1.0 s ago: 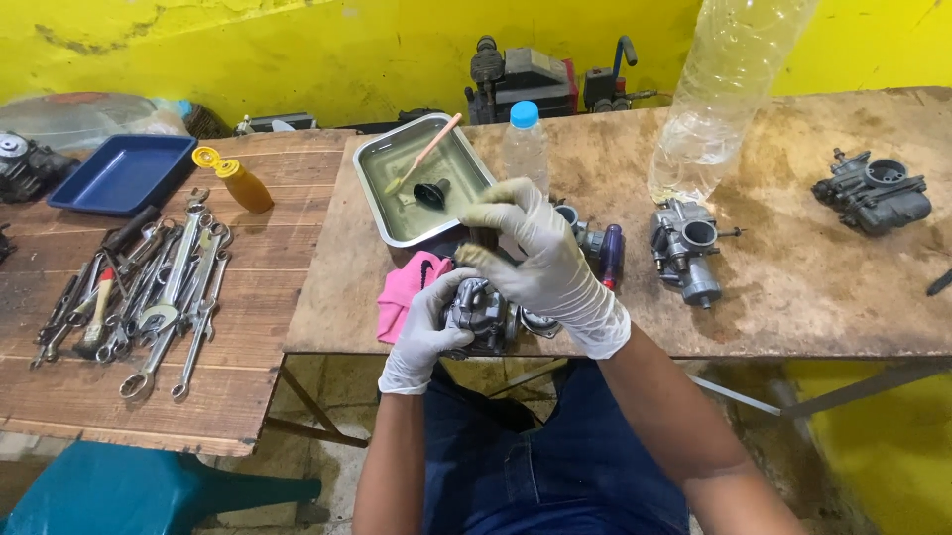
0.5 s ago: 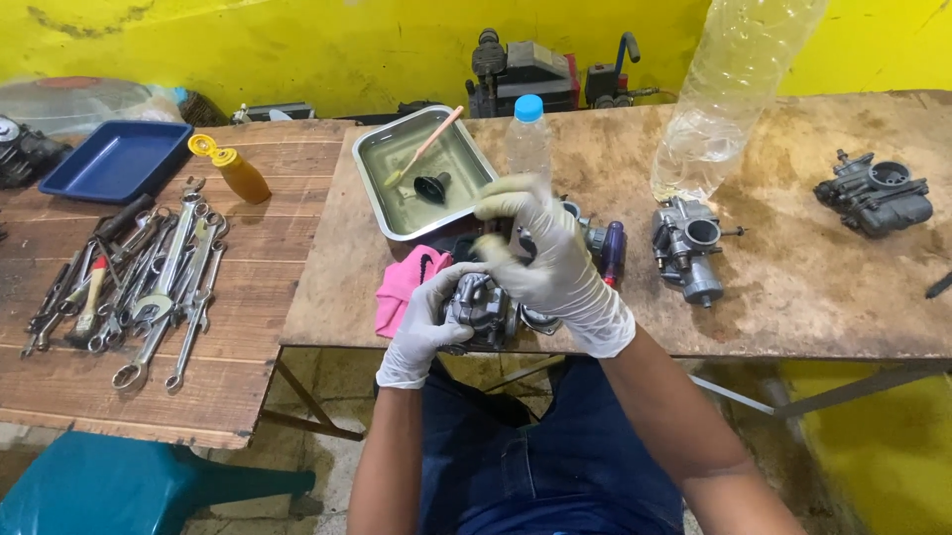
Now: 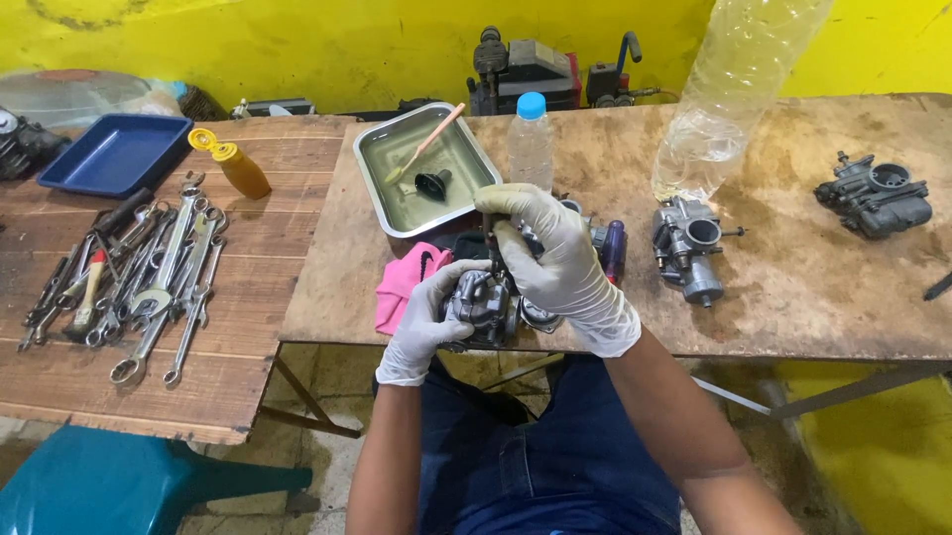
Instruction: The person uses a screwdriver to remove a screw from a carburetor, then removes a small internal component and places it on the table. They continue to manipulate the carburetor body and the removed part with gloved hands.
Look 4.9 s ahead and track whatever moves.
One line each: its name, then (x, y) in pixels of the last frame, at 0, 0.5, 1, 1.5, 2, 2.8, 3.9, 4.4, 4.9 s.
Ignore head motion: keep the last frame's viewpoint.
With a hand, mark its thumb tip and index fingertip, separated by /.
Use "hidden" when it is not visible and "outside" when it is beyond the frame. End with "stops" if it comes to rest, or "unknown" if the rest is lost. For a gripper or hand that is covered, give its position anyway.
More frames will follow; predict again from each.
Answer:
brown-handled screwdriver: (495, 245) (505, 239) (502, 239) (533, 215) (510, 250) (504, 270) stops
round metal carburetor cap: (540, 315) (540, 315) (540, 315) (540, 315) (540, 315) (537, 307) (536, 299) (525, 237) (471, 240)
right hand: (489, 220)/(474, 204) (476, 227)/(471, 202) (469, 241)/(467, 209) (529, 211)/(539, 179) (502, 250)/(497, 232) (530, 326)/(530, 292) (532, 321)/(542, 291) (513, 262)/(523, 234) (460, 253)/(471, 232)

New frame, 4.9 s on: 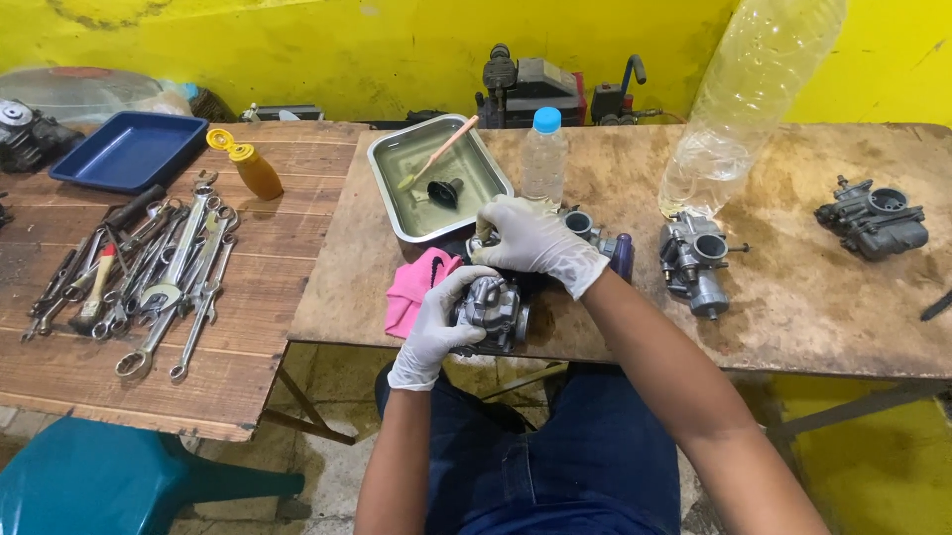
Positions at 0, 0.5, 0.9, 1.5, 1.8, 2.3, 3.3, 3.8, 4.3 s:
right hand: (472, 259)/(484, 239) (505, 251)/(497, 245) (512, 280)/(501, 269) (514, 282)/(497, 268) (519, 280)/(499, 268) (515, 275)/(505, 257) (527, 292)/(499, 275) (520, 290)/(495, 272) (516, 291)/(494, 270)

